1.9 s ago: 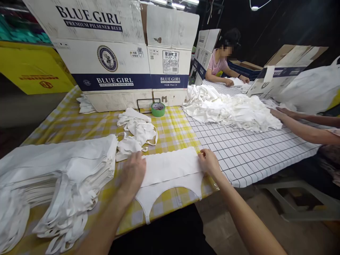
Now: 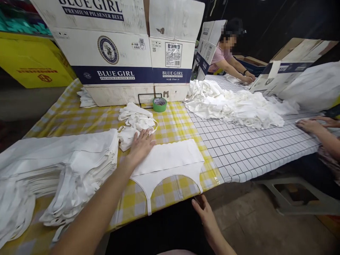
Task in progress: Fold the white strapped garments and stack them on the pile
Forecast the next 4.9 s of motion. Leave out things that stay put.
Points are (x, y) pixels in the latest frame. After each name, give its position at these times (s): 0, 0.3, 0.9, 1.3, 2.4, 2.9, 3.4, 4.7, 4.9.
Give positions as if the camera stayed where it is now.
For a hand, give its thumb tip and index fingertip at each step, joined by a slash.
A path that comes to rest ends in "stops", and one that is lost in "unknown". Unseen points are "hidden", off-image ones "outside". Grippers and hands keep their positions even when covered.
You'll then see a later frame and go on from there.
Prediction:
left hand: (156, 143)/(155, 135) (180, 160)/(185, 150) unknown
right hand: (195, 200)/(196, 191) (196, 198)/(194, 195) (228, 231)/(225, 229) (251, 231)/(246, 227) (227, 189)/(223, 179) (214, 176)/(208, 175) (198, 165)/(195, 166) (192, 159)/(187, 161) (190, 160)/(186, 161)

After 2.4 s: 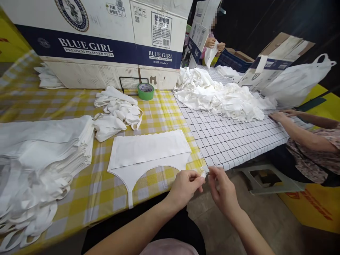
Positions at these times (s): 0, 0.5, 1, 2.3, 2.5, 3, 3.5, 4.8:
left hand: (204, 178)/(205, 189) (181, 160)/(183, 160) (170, 153)/(170, 156) (171, 152)/(171, 154) (170, 153)/(171, 154) (169, 154)/(169, 155) (170, 158)/(170, 153) (154, 148)/(157, 133)
right hand: (210, 178)/(207, 169) (199, 166)/(193, 165) (184, 155)/(180, 157) (177, 150)/(172, 152) (176, 151)/(171, 152) (172, 151)/(169, 153) (176, 150)/(172, 150) (170, 218)/(172, 203)

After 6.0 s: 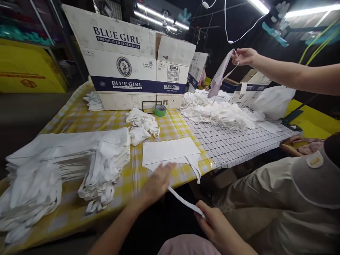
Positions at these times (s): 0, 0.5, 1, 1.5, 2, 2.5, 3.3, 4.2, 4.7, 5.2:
left hand: (167, 179)/(177, 164) (179, 204)/(186, 204) (173, 184)/(177, 194) (168, 172)/(173, 180) (163, 159)/(164, 160) (164, 154)/(165, 156) (165, 155)/(164, 158) (159, 154)/(164, 150) (158, 155)/(158, 146) (160, 153)/(161, 144)
right hand: (199, 216)/(199, 221) (189, 193)/(191, 198) (178, 178)/(174, 178) (175, 171)/(172, 175) (171, 157)/(169, 159) (167, 154)/(166, 156) (168, 154)/(163, 155) (164, 160)/(164, 158) (168, 204)/(161, 201) (185, 177)/(180, 171)

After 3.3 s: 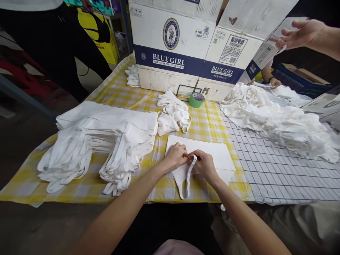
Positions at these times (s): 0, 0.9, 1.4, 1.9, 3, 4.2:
left hand: (191, 158)/(189, 160) (185, 156)/(192, 152) (182, 154)/(185, 142) (186, 153)/(190, 142) (170, 138)/(169, 138) unknown
right hand: (196, 159)/(189, 157) (192, 171)/(190, 163) (184, 230)/(175, 214) (211, 199)/(206, 187) (224, 146)/(225, 147) (207, 185)/(208, 189)

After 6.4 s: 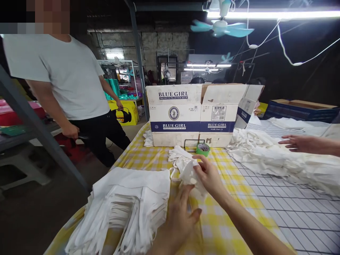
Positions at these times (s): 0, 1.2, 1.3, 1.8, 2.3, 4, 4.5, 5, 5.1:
white strapped camisole top: (192, 177) outside outside outside outside outside outside outside outside
left hand: (198, 210)/(194, 186) (224, 227)/(214, 211) (223, 238)/(215, 224) outside/(241, 239) outside (192, 251)/(185, 248) unknown
right hand: (197, 165)/(192, 160) (223, 226)/(218, 226) (240, 225)/(239, 226) (250, 251)/(217, 225) unknown

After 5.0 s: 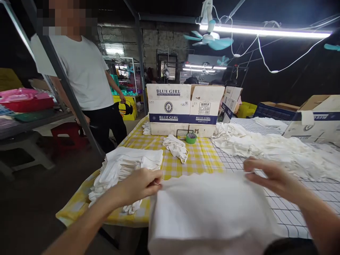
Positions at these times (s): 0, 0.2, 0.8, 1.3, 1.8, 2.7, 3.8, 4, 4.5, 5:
white strapped camisole top: (210, 212) (193, 200) (195, 186) (195, 180) (195, 180) (194, 179) (193, 182) (192, 182) (193, 181) (192, 178)
left hand: (156, 187)/(151, 189) (165, 186)/(165, 185) (172, 168)/(176, 162) (178, 183)/(180, 172) (187, 185)/(189, 173) (211, 188)/(216, 179) unknown
right hand: (238, 178)/(238, 179) (219, 180)/(222, 184) (216, 169)/(214, 168) (209, 181)/(207, 171) (216, 176)/(214, 167) (252, 238)/(250, 253) (239, 254)/outside outside outside (265, 220)/(262, 221)

